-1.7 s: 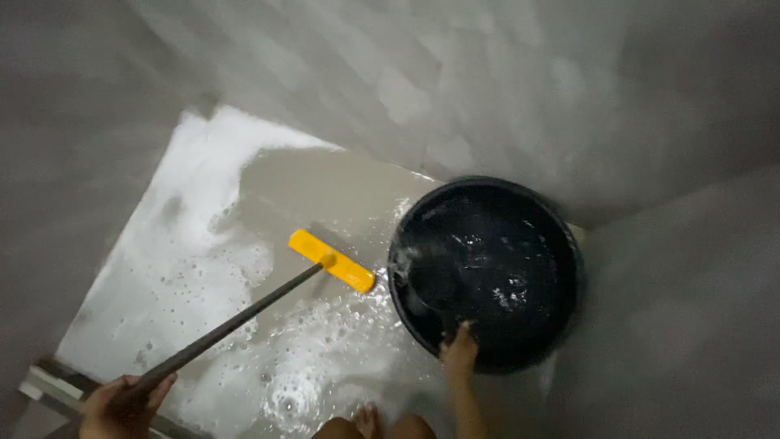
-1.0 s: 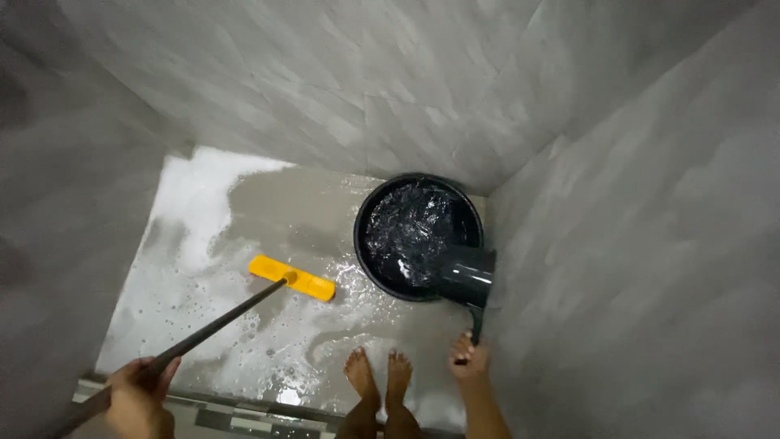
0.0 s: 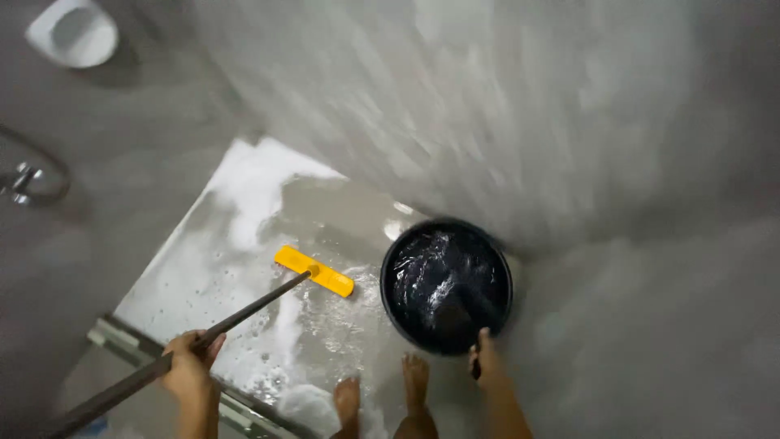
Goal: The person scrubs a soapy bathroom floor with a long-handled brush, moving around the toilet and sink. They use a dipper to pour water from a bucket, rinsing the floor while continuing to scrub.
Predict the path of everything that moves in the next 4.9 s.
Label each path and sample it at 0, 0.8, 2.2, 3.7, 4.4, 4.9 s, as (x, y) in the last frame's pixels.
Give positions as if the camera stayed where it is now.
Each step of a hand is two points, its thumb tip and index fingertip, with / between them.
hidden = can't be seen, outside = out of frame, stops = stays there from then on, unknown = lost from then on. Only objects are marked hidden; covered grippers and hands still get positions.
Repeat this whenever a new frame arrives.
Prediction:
long-handled yellow floor brush: (234, 320) (261, 302) (149, 409) (188, 423) (155, 392) (167, 395)
black water dipper: (463, 313) (449, 256) (345, 303) hidden hidden hidden
left hand: (185, 335)/(196, 335) (229, 353)/(234, 350) outside (196, 436)/(195, 418) outside outside
right hand: (485, 323)/(472, 345) (420, 283)/(431, 288) (377, 322)/(390, 308) outside (203, 405)/(185, 406) (185, 428)/(201, 418)

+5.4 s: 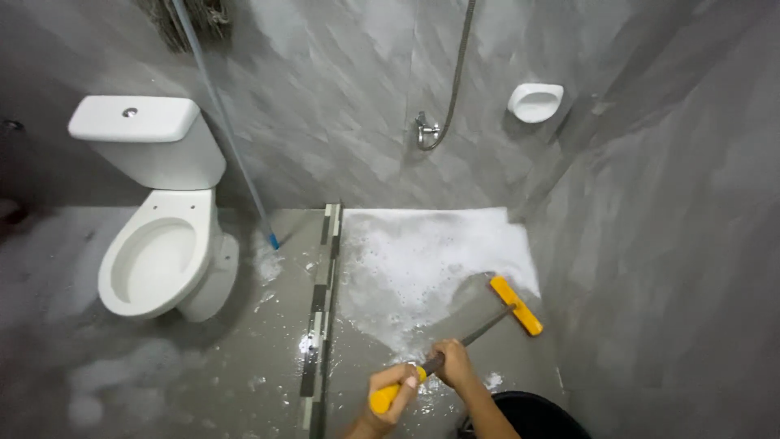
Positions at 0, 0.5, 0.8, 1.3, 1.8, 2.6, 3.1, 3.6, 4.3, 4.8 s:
long-handled yellow floor brush: (467, 340) (325, 373) (317, 365) (365, 325) (390, 346) (409, 375) (441, 301) (321, 365) (396, 302) (305, 356)
left hand: (410, 379)/(413, 384) (151, 396)/(143, 423) (173, 405)/(163, 420) (237, 369)/(249, 384) (315, 390)/(315, 398) (342, 393)/(326, 409) (379, 337)/(383, 345) (215, 399)/(200, 426) (294, 341)/(303, 342) (164, 403)/(160, 420)
right hand: (426, 357)/(432, 358) (264, 396)/(258, 388) (260, 400)/(261, 382) (322, 353)/(316, 343) (350, 372)/(355, 368) (359, 384)/(371, 386) (410, 324)/(405, 308) (268, 380)/(283, 386) (361, 326)/(359, 321) (254, 395)/(236, 374)

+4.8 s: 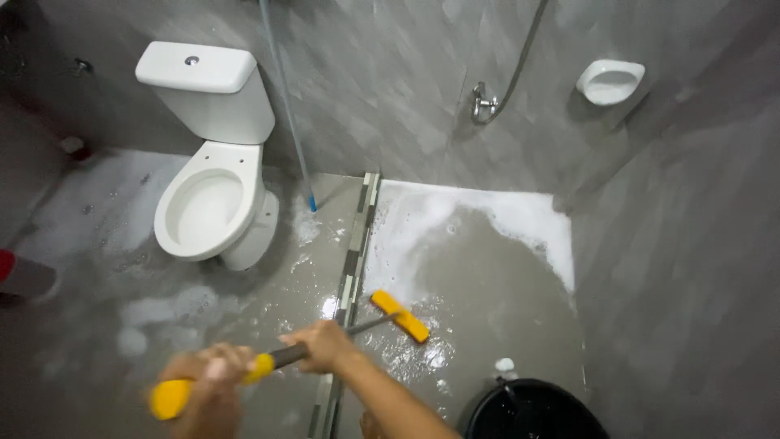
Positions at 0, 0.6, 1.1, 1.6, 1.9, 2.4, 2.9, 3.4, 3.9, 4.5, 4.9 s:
long-handled yellow floor brush: (350, 332) (387, 281) (360, 293) (413, 258) (389, 334) (476, 266) (449, 333) (513, 292) (533, 341) (421, 318) (380, 326)
left hand: (221, 363)/(217, 379) (241, 314)/(250, 330) (245, 326)/(250, 340) (320, 294)/(325, 300) (256, 335)/(257, 364) (436, 317)/(434, 320) (378, 359)/(369, 376) (464, 344)/(462, 354) (494, 386)/(493, 388) (293, 328)/(275, 342) (256, 345)/(264, 359)
right hand: (296, 362)/(280, 340) (339, 305)/(340, 302) (321, 327)/(304, 310) (372, 278)/(367, 276) (322, 332)/(333, 339) (439, 288)/(444, 288) (386, 331)/(400, 342) (459, 301)/(469, 311) (484, 343)/(492, 355) (350, 329)/(337, 318) (325, 351)/(310, 333)

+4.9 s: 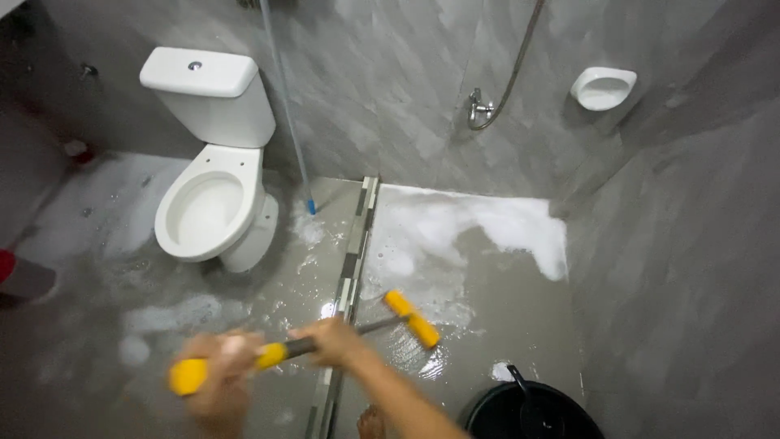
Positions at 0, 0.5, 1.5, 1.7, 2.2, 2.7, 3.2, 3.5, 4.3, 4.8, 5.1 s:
long-handled yellow floor brush: (362, 329) (391, 282) (441, 270) (408, 295) (436, 314) (395, 299) (351, 307) (409, 255) (379, 209) (355, 155) (334, 158)
left hand: (232, 347)/(239, 361) (263, 307)/(272, 316) (363, 307)/(367, 314) (277, 305)/(283, 321) (368, 340)/(363, 355) (229, 305)/(242, 308) (219, 319)/(220, 335) (323, 270)/(326, 281) (272, 170)/(272, 181) (244, 108)/(246, 120) (244, 118)/(246, 126)
right hand: (309, 354)/(295, 336) (336, 300)/(342, 295) (395, 286)/(407, 293) (359, 313)/(352, 307) (394, 326)/(401, 331) (349, 324)/(343, 317) (297, 321)/(299, 324) (369, 266)/(378, 274) (340, 234)/(333, 230) (305, 175)/(297, 162) (285, 169)/(283, 157)

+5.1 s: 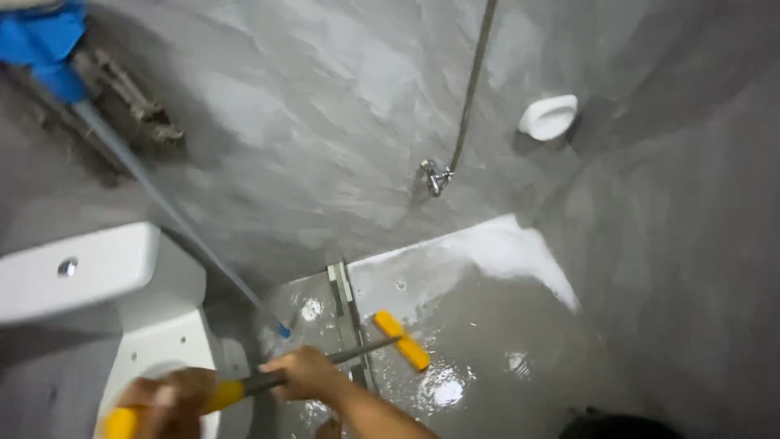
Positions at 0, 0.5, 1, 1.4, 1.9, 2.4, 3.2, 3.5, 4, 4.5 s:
long-handled yellow floor brush: (335, 357) (328, 304) (281, 319) (312, 287) (279, 278) (329, 248) (357, 319) (338, 359) (329, 424) outside
left hand: (212, 402)/(218, 409) (198, 317)/(211, 323) (151, 328)/(148, 344) (180, 299)/(185, 300) (151, 275)/(153, 285) (223, 236)/(223, 248) (276, 328)/(271, 335) (226, 352)/(227, 361) (231, 412)/(227, 426) outside
right hand: (274, 388)/(264, 373) (290, 313)/(286, 304) (241, 329)/(241, 327) (287, 278)/(285, 283) (242, 295)/(234, 274) (296, 260)/(300, 248) (326, 312)/(335, 317) (294, 337)/(303, 339) (279, 393)/(284, 399) (333, 414)/(342, 435)

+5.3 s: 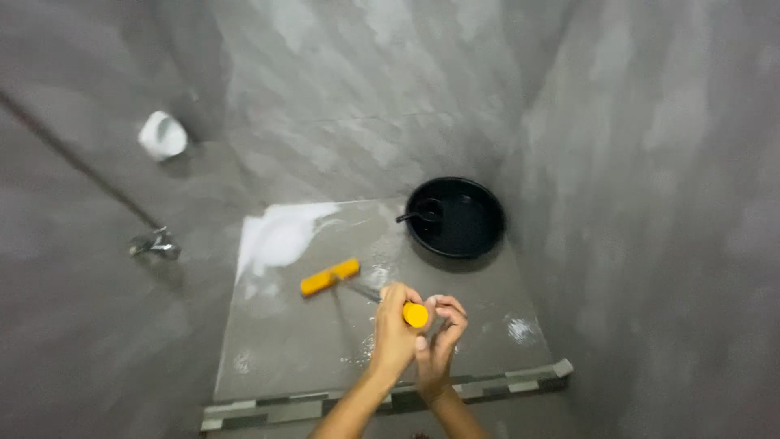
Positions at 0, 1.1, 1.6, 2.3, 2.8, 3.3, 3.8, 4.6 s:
long-handled yellow floor brush: (377, 295) (689, 330) (563, 295) (673, 310) (547, 264) (484, 261) (450, 288) (398, 317)
left hand: (430, 306)/(416, 304) (736, 359)/(719, 348) (573, 317)/(578, 312) (714, 341)/(711, 336) (563, 287)/(563, 280) (507, 286)/(507, 275) (468, 309)/(471, 304) (415, 334)/(409, 333)
right hand: (417, 335)/(438, 307) outside (732, 320)/(717, 320) outside (710, 262)/(700, 270) (638, 257)/(629, 265) (561, 298)/(558, 302) (428, 352)/(448, 359)

